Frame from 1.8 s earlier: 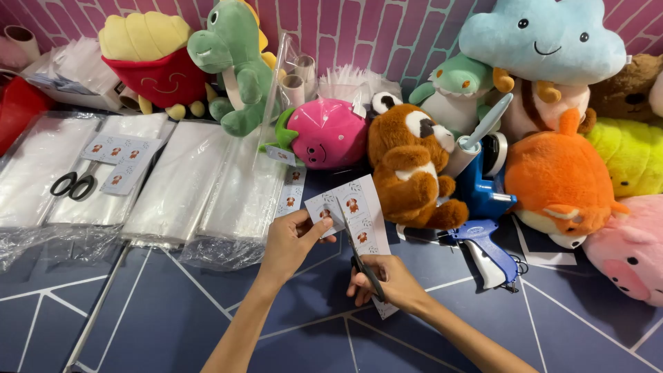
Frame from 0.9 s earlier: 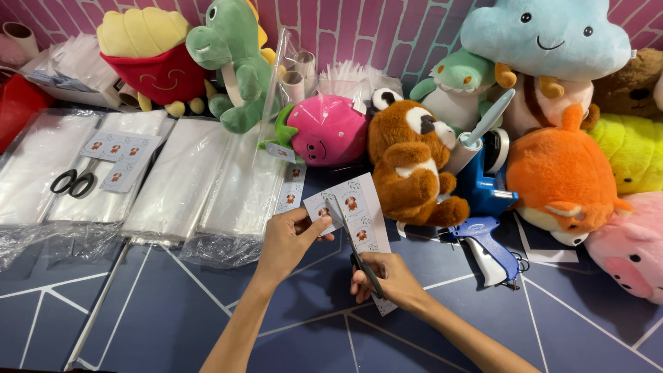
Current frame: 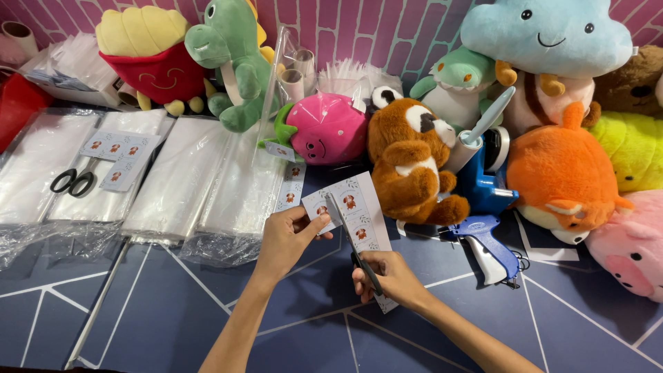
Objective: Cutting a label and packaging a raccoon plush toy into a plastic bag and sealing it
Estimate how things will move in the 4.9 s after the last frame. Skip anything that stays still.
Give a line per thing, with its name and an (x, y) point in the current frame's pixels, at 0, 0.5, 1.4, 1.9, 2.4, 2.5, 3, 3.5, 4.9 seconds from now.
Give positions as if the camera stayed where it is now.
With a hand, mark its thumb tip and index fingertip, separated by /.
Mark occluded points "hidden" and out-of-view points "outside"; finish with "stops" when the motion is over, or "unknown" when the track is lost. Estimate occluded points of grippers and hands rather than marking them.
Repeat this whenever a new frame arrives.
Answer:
black-handled scissors: (357, 257) (358, 256) (359, 256) (359, 255) (360, 253) (360, 252) (360, 252) (362, 252) (436, 286)
strip of printed labels: (368, 233) (367, 232) (368, 232) (367, 231) (368, 233) (368, 233) (367, 234) (369, 234) (375, 262)
left hand: (327, 221)/(329, 221) (328, 220)/(327, 223) (328, 222)/(328, 223) (329, 221)/(330, 224) (341, 219)/(333, 232) (342, 218)/(334, 231) (342, 219)/(336, 228) (344, 220)/(339, 230) (328, 220)/(329, 216)
right hand: (352, 274)/(359, 280) (351, 272)/(358, 279) (350, 272)/(358, 280) (351, 274)/(363, 282) (354, 271)/(368, 281) (354, 268)/(368, 280) (353, 271)/(369, 282) (355, 267)/(368, 280) (451, 311)/(457, 296)

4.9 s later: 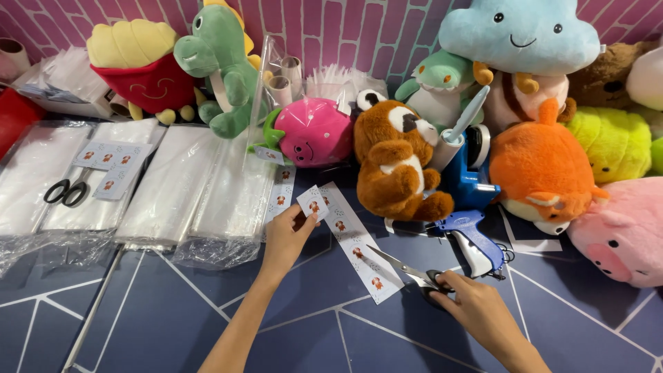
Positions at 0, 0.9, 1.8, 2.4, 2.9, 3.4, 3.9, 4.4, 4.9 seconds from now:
black-handled scissors: (416, 275) (525, 273) stops
single small printed label: (313, 204) (323, 221) (380, 260) (401, 266) stops
brown raccoon plush toy: (398, 159) (398, 159) (398, 159) (399, 163) (392, 167) (393, 179) (389, 172) (297, 181) (286, 225)
left hand: (314, 219)/(315, 215) (327, 240)/(322, 207) (358, 257)/(356, 234) (372, 183)/(365, 174) (380, 203)/(364, 178) (359, 219)/(365, 186) (364, 208)/(365, 183) (277, 230)/(267, 201) (257, 257)/(257, 237)
right hand: (435, 299)/(439, 284) (546, 291)/(554, 283) (396, 271)/(393, 257) (450, 195)/(452, 186) (421, 208)/(441, 181) (422, 203)/(437, 185) (415, 203)/(431, 186) (334, 210)/(345, 187) (320, 242)/(328, 218)

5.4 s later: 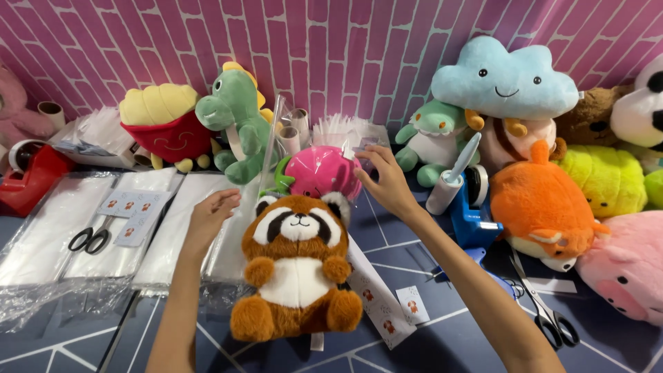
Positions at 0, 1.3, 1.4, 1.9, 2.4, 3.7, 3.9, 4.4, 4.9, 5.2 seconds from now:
strip of printed labels: (368, 293) (368, 293) (368, 293) (368, 293) (368, 293) (368, 293) (372, 277) (378, 269) (403, 285) (403, 285)
pink strawberry plush in clear bag: (322, 174) (383, 161) (379, 161) (321, 157) (319, 154) (315, 169) stops
left hand: (238, 199)/(238, 192) (364, 131)/(368, 122) (358, 129)/(362, 121) (304, 118)/(291, 89) (293, 163)/(283, 149) (246, 219)/(245, 205) (237, 225)/(239, 214) (271, 243)/(256, 214) (268, 240)/(255, 217) (271, 241)/(258, 223)
right hand: (354, 171)/(356, 154) (388, 198)/(425, 172) (376, 200)/(414, 169) (340, 180)/(351, 171) (342, 177)/(351, 173) (370, 290)/(389, 269) (372, 283)/(394, 267) (373, 279)/(372, 259) (355, 256)/(347, 247) (340, 251)/(341, 242)

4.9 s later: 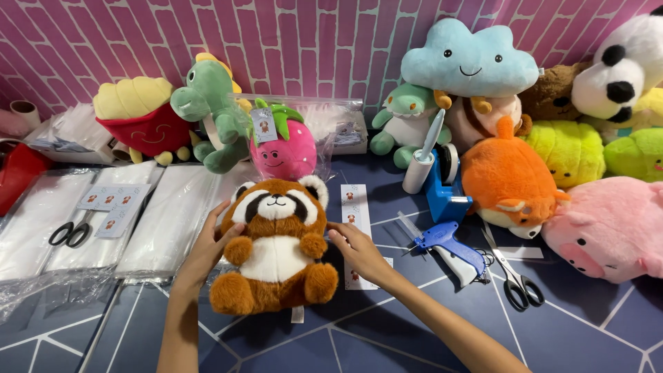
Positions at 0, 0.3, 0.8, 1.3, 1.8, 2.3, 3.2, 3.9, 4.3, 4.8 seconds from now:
single small printed label: (384, 267) (384, 267) (384, 267) (384, 267) (384, 267) (386, 270) (356, 240) (361, 243) (365, 242) (367, 243)
brown raccoon plush toy: (276, 243) (285, 243) (331, 195) (332, 184) (331, 184) (332, 177) stops
blue and white tagging gun: (455, 249) (455, 249) (455, 249) (455, 249) (455, 249) (451, 241) (438, 241) (394, 285) stops
left hand: (243, 222)/(230, 202) (246, 222)/(233, 207) (301, 198)/(284, 173) (299, 186)/(283, 161) (293, 188)/(269, 164) (392, 274)/(391, 245) (353, 235)/(354, 231) (357, 243)/(357, 238) (363, 244)/(361, 239) (364, 244)/(362, 242)
right hand: (330, 232)/(323, 225) (315, 228)/(317, 221) (367, 199)/(373, 169) (365, 188)/(374, 157) (418, 215)/(416, 193) (439, 251)/(463, 238) (437, 241)/(422, 229) (382, 277)/(385, 254) (382, 270)/(386, 257) (382, 270)/(384, 257)

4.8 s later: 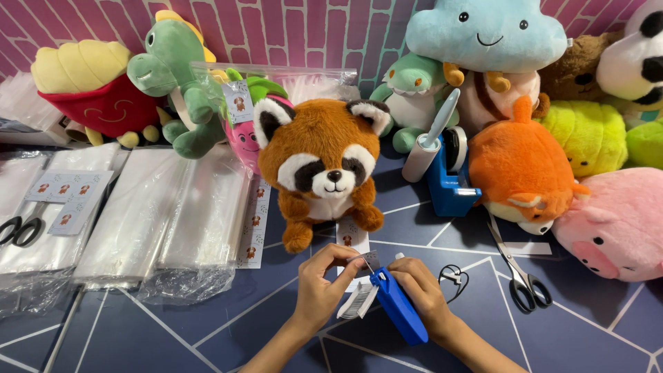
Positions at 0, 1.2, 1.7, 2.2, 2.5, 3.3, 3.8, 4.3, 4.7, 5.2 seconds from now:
single small printed label: (366, 262) (365, 266) (365, 270) (371, 265) (372, 266) (397, 251) (374, 183) (354, 189) (360, 188) (400, 188)
brown raccoon plush toy: (323, 173) (323, 173) (323, 173) (323, 173) (323, 173) (328, 185) (337, 195) (333, 200) (337, 199) (330, 198)
blue and white tagging gun: (394, 303) (394, 302) (396, 297) (402, 299) (407, 303) (444, 298) (423, 245) (392, 229) (406, 231) (456, 231)
left hand: (362, 264)/(360, 261) (360, 265)/(360, 263) (368, 270)/(368, 264) (367, 268)/(373, 260) (367, 268)/(372, 262) (316, 126)/(312, 111) (351, 157)/(342, 140) (338, 177)/(340, 164) (334, 168)/(339, 159) (326, 151)/(358, 103)
right hand: (382, 290)/(385, 275) (381, 289)/(382, 276) (382, 284)/(384, 271) (381, 287)/(389, 271) (383, 290)/(387, 279) (406, 274)/(408, 263) (385, 210)/(399, 205) (369, 204)/(379, 202) (372, 202)/(381, 204) (411, 203)/(413, 208)

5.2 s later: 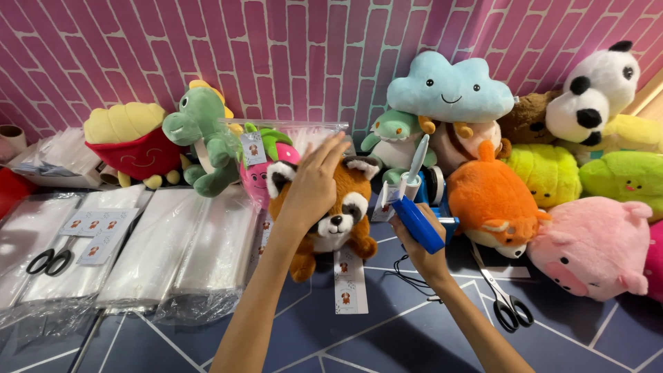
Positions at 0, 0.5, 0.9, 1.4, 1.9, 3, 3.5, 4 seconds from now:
single small printed label: (383, 205) (370, 197) (364, 191) (359, 192) (362, 191) stops
blue and white tagging gun: (414, 221) (396, 220) (390, 216) (384, 216) stops
left hand: (326, 179)/(350, 143) (352, 170)/(347, 169) (352, 170)/(348, 169) (348, 172)/(350, 168) (353, 173)/(356, 171) (355, 177)/(360, 176) (357, 172)/(359, 167) (356, 172)/(364, 172)
right hand: (392, 217)/(395, 222) (377, 211)/(384, 208) (374, 207)/(381, 201) stops

